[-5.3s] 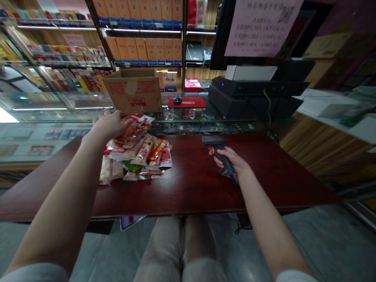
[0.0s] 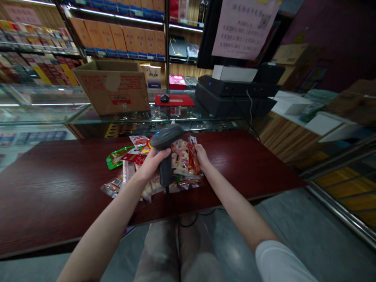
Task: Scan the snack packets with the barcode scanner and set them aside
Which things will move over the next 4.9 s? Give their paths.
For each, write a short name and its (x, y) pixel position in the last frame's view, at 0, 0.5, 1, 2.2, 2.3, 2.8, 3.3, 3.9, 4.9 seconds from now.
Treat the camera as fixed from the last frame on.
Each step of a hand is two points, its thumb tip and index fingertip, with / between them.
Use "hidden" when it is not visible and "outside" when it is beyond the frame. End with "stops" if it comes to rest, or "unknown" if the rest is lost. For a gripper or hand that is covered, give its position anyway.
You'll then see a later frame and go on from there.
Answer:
black barcode scanner: (165, 146) (182, 146) (179, 153) (176, 154) (168, 148) (161, 142) (155, 141) (166, 148) (164, 146)
red and clear spicy strip packet: (192, 154) (212, 135) (230, 145) (231, 141) (227, 143) (237, 150) (235, 153) stops
wrapped nougat bar: (183, 157) (183, 157) (183, 157) (183, 157) (183, 157) (183, 157) (183, 154) (204, 142) (215, 130)
left hand: (173, 150)/(170, 147) (189, 149)/(188, 156) (181, 155)/(188, 160) (174, 153)/(182, 160) (166, 148)/(177, 154) (160, 138)/(169, 146) (157, 135)/(165, 145) (168, 146)/(170, 156) (164, 143)/(175, 154)
right hand: (194, 142)/(195, 147) (222, 129)/(222, 131) (221, 135)/(222, 135) (229, 133)/(229, 135) (237, 135)/(238, 136) (232, 151)/(234, 149) (178, 152)/(187, 145) (208, 140)/(204, 135) (218, 134)/(219, 129)

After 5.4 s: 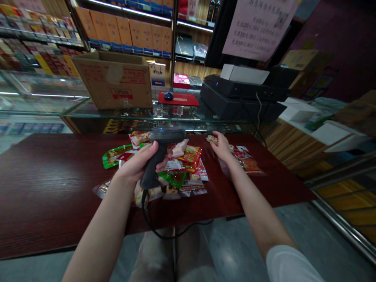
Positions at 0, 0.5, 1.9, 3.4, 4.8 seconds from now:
black barcode scanner: (161, 146) (157, 145) (171, 150) (154, 143) (173, 154)
wrapped nougat bar: (215, 141) (231, 147) stops
wrapped nougat bar: (179, 148) (183, 150) (201, 144) (218, 145) (218, 145)
left hand: (159, 142)/(171, 154) (155, 141)/(168, 148) (176, 151)/(174, 160) (157, 138)/(165, 145) (177, 154)/(175, 162)
right hand: (211, 142)/(210, 134) (181, 149)/(182, 140) (200, 153)/(198, 144) unknown

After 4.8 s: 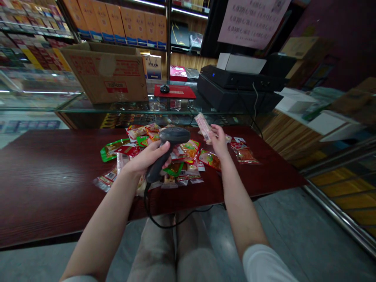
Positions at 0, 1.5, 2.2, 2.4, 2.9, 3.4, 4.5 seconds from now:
black barcode scanner: (169, 144) (146, 133) (166, 145) (164, 144) (166, 144) (162, 141) (154, 136)
wrapped nougat bar: (204, 128) (215, 132) stops
wrapped nougat bar: hidden (175, 125) (198, 133) (198, 132) (192, 137) (200, 129) (214, 127)
left hand: (172, 143)/(171, 152) (149, 125)/(158, 136) (168, 143)/(166, 152) (167, 142)/(165, 151) (170, 141)/(166, 148) (167, 138)/(165, 150) (159, 131)/(160, 145)
right hand: (209, 131)/(210, 127) (172, 127)/(177, 124) (201, 136)/(198, 130) (195, 142)/(197, 131) (196, 145)/(192, 132) (203, 139)/(206, 129) (214, 130)/(218, 123)

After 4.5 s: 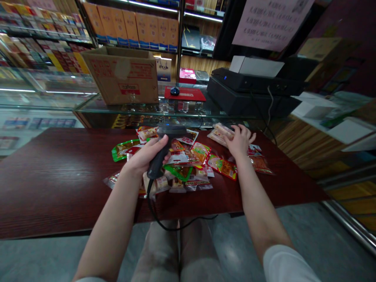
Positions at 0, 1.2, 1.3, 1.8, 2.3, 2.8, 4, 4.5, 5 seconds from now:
black barcode scanner: (166, 139) (167, 140) (169, 141) (172, 145) (169, 140) (170, 143) (185, 163) (188, 171) (187, 173)
white-edged dark snack packet: (189, 137) (205, 143) (206, 143) (206, 147) (254, 153) (253, 166) (266, 181) stops
orange and red snack packet: (222, 166) (222, 166) (222, 166) (222, 166) (222, 166) (222, 166) (208, 171) (229, 157) (230, 160)
left hand: (172, 135)/(171, 148) (172, 136)/(173, 149) (176, 139)/(175, 151) (182, 143)/(174, 150) (180, 144)/(171, 146) (182, 139)/(173, 145) (191, 165)/(185, 167) (194, 176)/(190, 177) (194, 179)/(189, 179)
right hand: (225, 135)/(229, 128) (209, 148)/(207, 141) (209, 150)/(206, 142) (208, 153)/(204, 145) (252, 155)/(258, 146) (244, 162)/(251, 153) (201, 156)/(199, 153) (221, 151)/(221, 147) (224, 155)/(225, 151)

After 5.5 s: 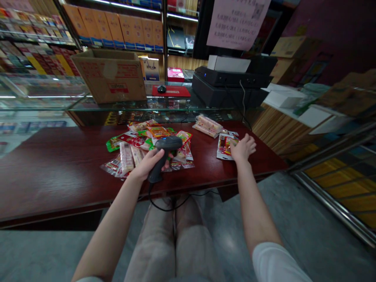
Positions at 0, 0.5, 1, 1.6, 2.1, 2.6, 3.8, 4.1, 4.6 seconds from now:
black barcode scanner: (165, 149) (162, 147) (164, 149) (171, 147) (180, 152) (168, 148) (174, 152) (179, 154) (167, 143)
orange and red snack packet: (184, 139) (185, 137) (202, 136) (215, 141) (214, 141) (226, 146) stops
wrapped nougat bar: hidden hidden (198, 154) (198, 154) (198, 154) (198, 154) (194, 142) (195, 141) (209, 113)
left hand: (166, 150)/(170, 157) (162, 149)/(167, 155) (164, 149)/(171, 155) (172, 147)/(175, 154) (181, 150)/(182, 160) (171, 148)/(173, 156) (177, 153)/(176, 160) (182, 155)/(180, 164) (172, 143)/(171, 151)
right hand: (230, 142)/(240, 135) (184, 136)/(190, 134) (204, 135)/(211, 130) (210, 135)/(212, 132) (211, 132)/(208, 131) (230, 143)/(229, 141) (201, 145)/(195, 139) (200, 144)/(194, 139) (216, 120)/(213, 112)

